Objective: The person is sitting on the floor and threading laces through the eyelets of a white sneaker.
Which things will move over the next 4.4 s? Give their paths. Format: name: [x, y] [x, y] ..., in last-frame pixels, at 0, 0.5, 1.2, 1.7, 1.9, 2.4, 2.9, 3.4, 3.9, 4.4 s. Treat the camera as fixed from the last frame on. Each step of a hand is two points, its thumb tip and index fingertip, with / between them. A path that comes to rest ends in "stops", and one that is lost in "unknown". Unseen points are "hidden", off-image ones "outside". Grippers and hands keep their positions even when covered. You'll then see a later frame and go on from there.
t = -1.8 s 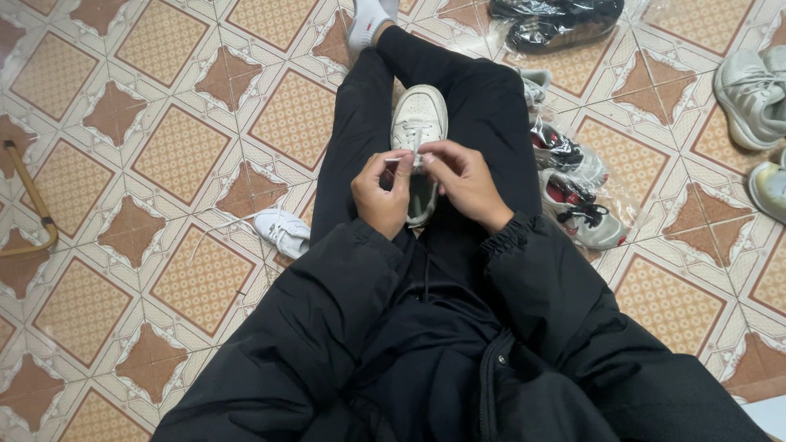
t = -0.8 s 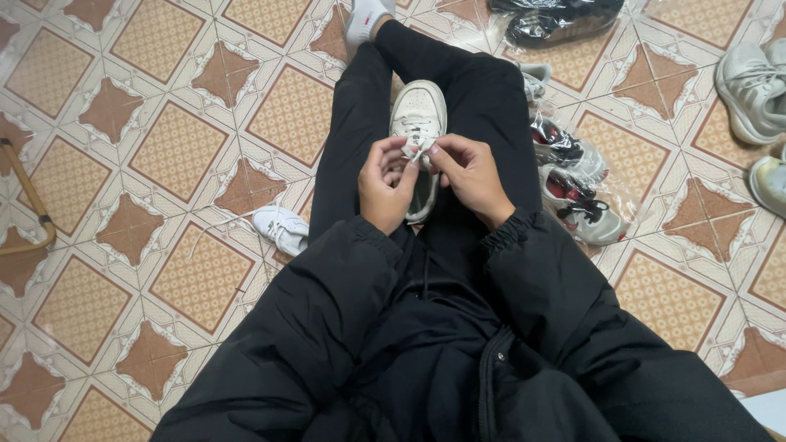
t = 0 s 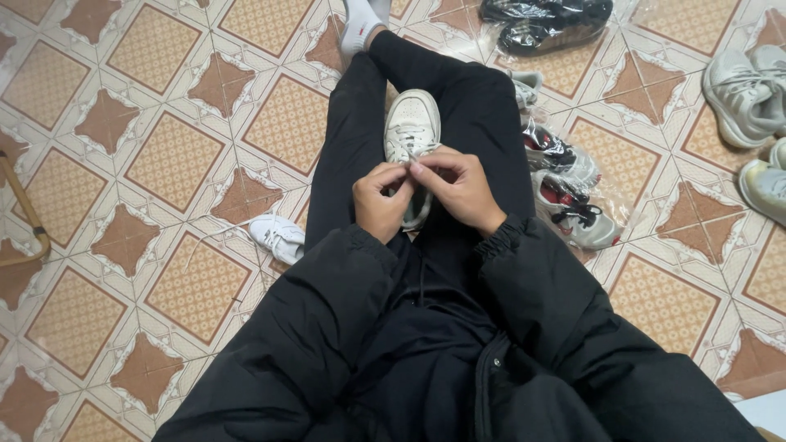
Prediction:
white shoelace: [410, 157] [407, 160] [404, 175] [397, 176] [394, 183] [394, 191] [391, 188] [398, 179] [411, 165] [415, 161]
left hand: [414, 173]/[417, 173] [403, 169]/[410, 162] [402, 175]/[412, 169] [386, 170]/[395, 168] [388, 178]/[395, 178] [394, 194]/[402, 200] [373, 192]/[373, 190] [366, 179]/[354, 161] [400, 164]/[404, 170] [406, 183]/[413, 156]
right hand: [411, 169]/[407, 167] [410, 169]/[408, 148] [410, 185]/[399, 167] [407, 186]/[400, 164] [406, 184]/[399, 164] [410, 182]/[405, 166] [412, 184]/[413, 175] [413, 184]/[414, 177] [422, 172]/[417, 174] [437, 146]/[424, 168]

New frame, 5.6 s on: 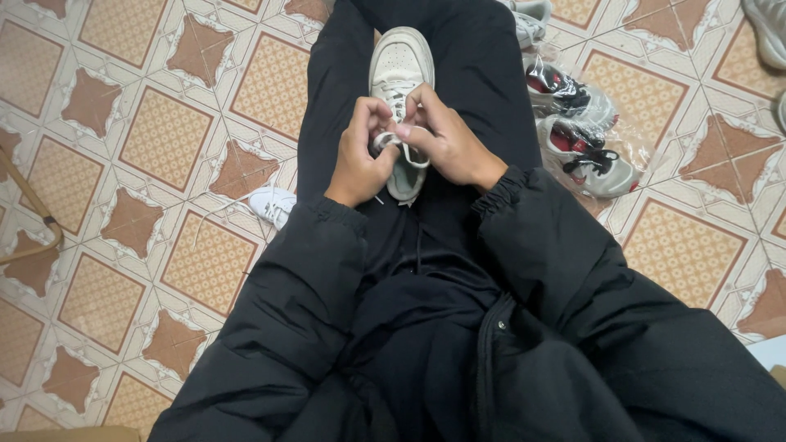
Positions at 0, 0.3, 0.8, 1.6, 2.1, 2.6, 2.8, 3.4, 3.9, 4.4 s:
off-white sneaker: [402, 114] [405, 117] [407, 121] [398, 93] [400, 96] [405, 100] [402, 104] [392, 99] [395, 95] [399, 97]
white shoelace: [399, 129] [400, 117] [402, 103] [397, 106] [396, 110] [398, 106] [395, 110] [390, 107] [394, 106] [394, 113]
left hand: [393, 147]/[388, 118] [354, 133]/[354, 119] [323, 117]/[312, 129] [268, 179]/[245, 185] [377, 139]/[367, 127] [385, 125]/[379, 128] [382, 131]/[383, 130] [379, 132]/[378, 135] [374, 127]/[373, 130] [385, 131]/[384, 133]
right hand: [397, 131]/[408, 117] [483, 66]/[471, 97] [443, 87]/[471, 102] [519, 86]/[538, 109] [472, 74]/[482, 82] [477, 60]/[484, 61] [470, 70]/[463, 72] [406, 119]/[402, 99] [416, 114]/[414, 91] [408, 123]/[403, 110]

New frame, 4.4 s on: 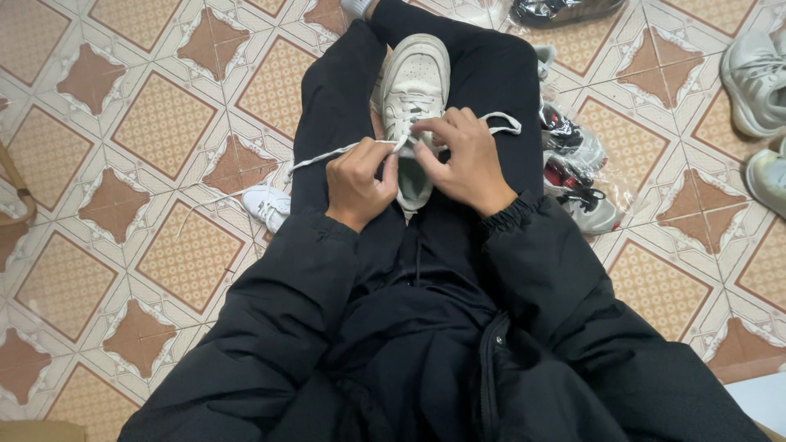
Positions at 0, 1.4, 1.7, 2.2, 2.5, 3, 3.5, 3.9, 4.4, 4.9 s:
right hand: [419, 146]/[414, 133] [446, 145]/[436, 144] [430, 152]/[427, 146] [442, 144]/[432, 142] [438, 144]/[431, 117] [410, 156]/[411, 140] [422, 153]/[425, 154] [419, 157]/[431, 156] [435, 148]/[443, 141] [432, 148]/[426, 131]

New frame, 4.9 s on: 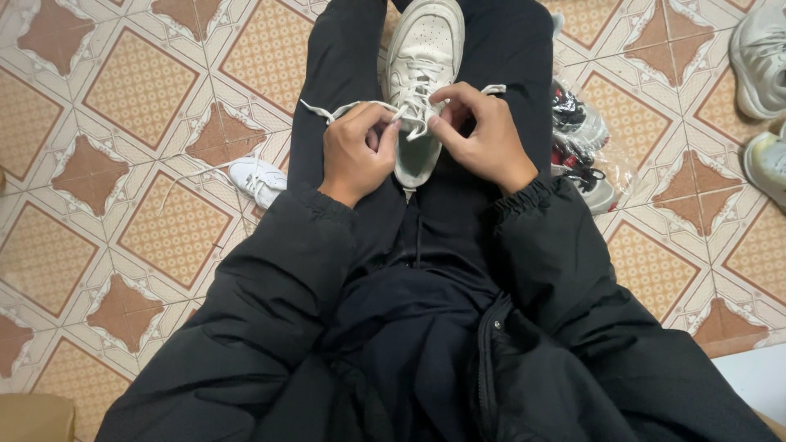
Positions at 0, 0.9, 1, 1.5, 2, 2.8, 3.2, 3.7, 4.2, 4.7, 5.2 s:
left hand: [391, 129]/[394, 125] [394, 127]/[395, 128] [394, 128]/[395, 128] [399, 144]/[399, 112] [413, 138]/[411, 131] [404, 145]/[410, 117] [397, 139]/[398, 118] [394, 130]/[391, 120] stops
right hand: [437, 123]/[431, 104] [453, 124]/[446, 101] [451, 123]/[447, 103] [446, 144]/[450, 122] [450, 146]/[456, 125] [450, 140]/[461, 124] [452, 138]/[461, 123] [431, 130]/[422, 123] [407, 131]/[414, 123] [425, 134]/[429, 133] [464, 110]/[462, 117]

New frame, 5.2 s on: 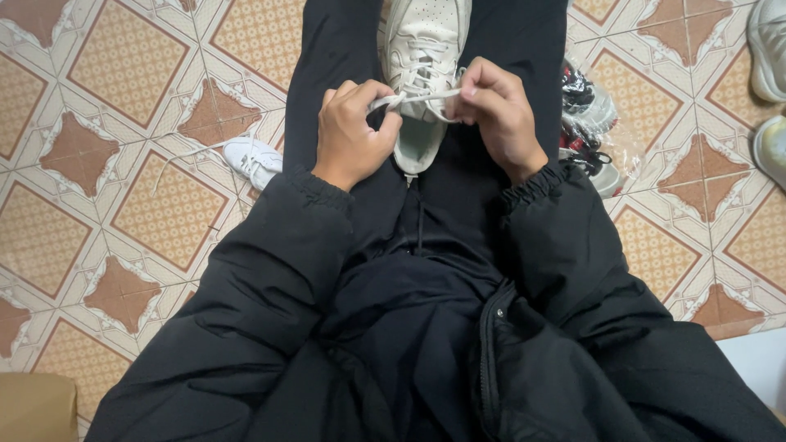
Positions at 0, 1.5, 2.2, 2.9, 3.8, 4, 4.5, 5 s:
white shoelace: [418, 97] [419, 100] [425, 95] [430, 98] [414, 114] [416, 112] [419, 110] [409, 104]
left hand: [390, 112]/[391, 100] [390, 114]/[389, 101] [388, 111]/[386, 102] [386, 103]/[383, 99] [390, 120]/[392, 125] [389, 119]/[391, 124] [393, 123]/[391, 119] [389, 119]/[387, 116]
right hand: [470, 91]/[467, 98] [437, 107]/[436, 113] [509, 89]/[514, 103] [558, 184]/[545, 199] [427, 121]/[442, 83] [441, 116]/[447, 98] [450, 119]/[455, 108] [445, 127]/[441, 130]

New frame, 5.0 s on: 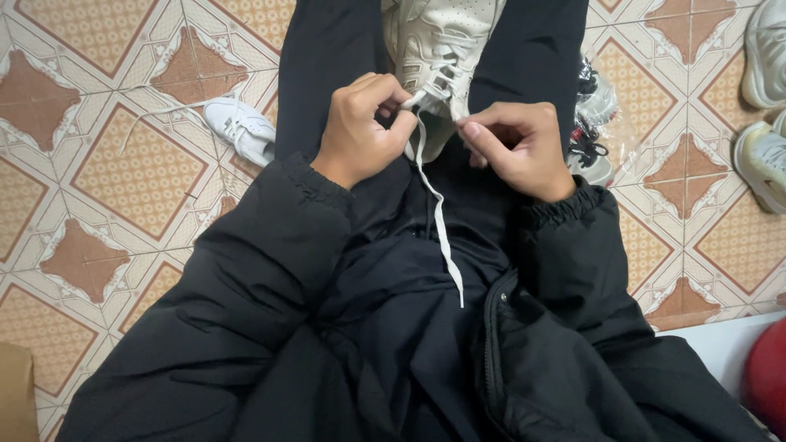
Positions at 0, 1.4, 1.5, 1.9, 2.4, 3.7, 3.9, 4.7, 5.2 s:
white shoelace: [430, 98] [433, 102] [433, 102] [435, 102] [441, 107] [447, 108] [450, 105] [448, 103] [455, 93]
right hand: [467, 130]/[461, 133] [450, 99]/[452, 93] [452, 98]/[455, 96] [462, 105]/[466, 98] [474, 98]/[474, 88] [486, 99]/[504, 87] [503, 97]/[511, 83] [463, 99]/[465, 115] [499, 84]/[493, 97]

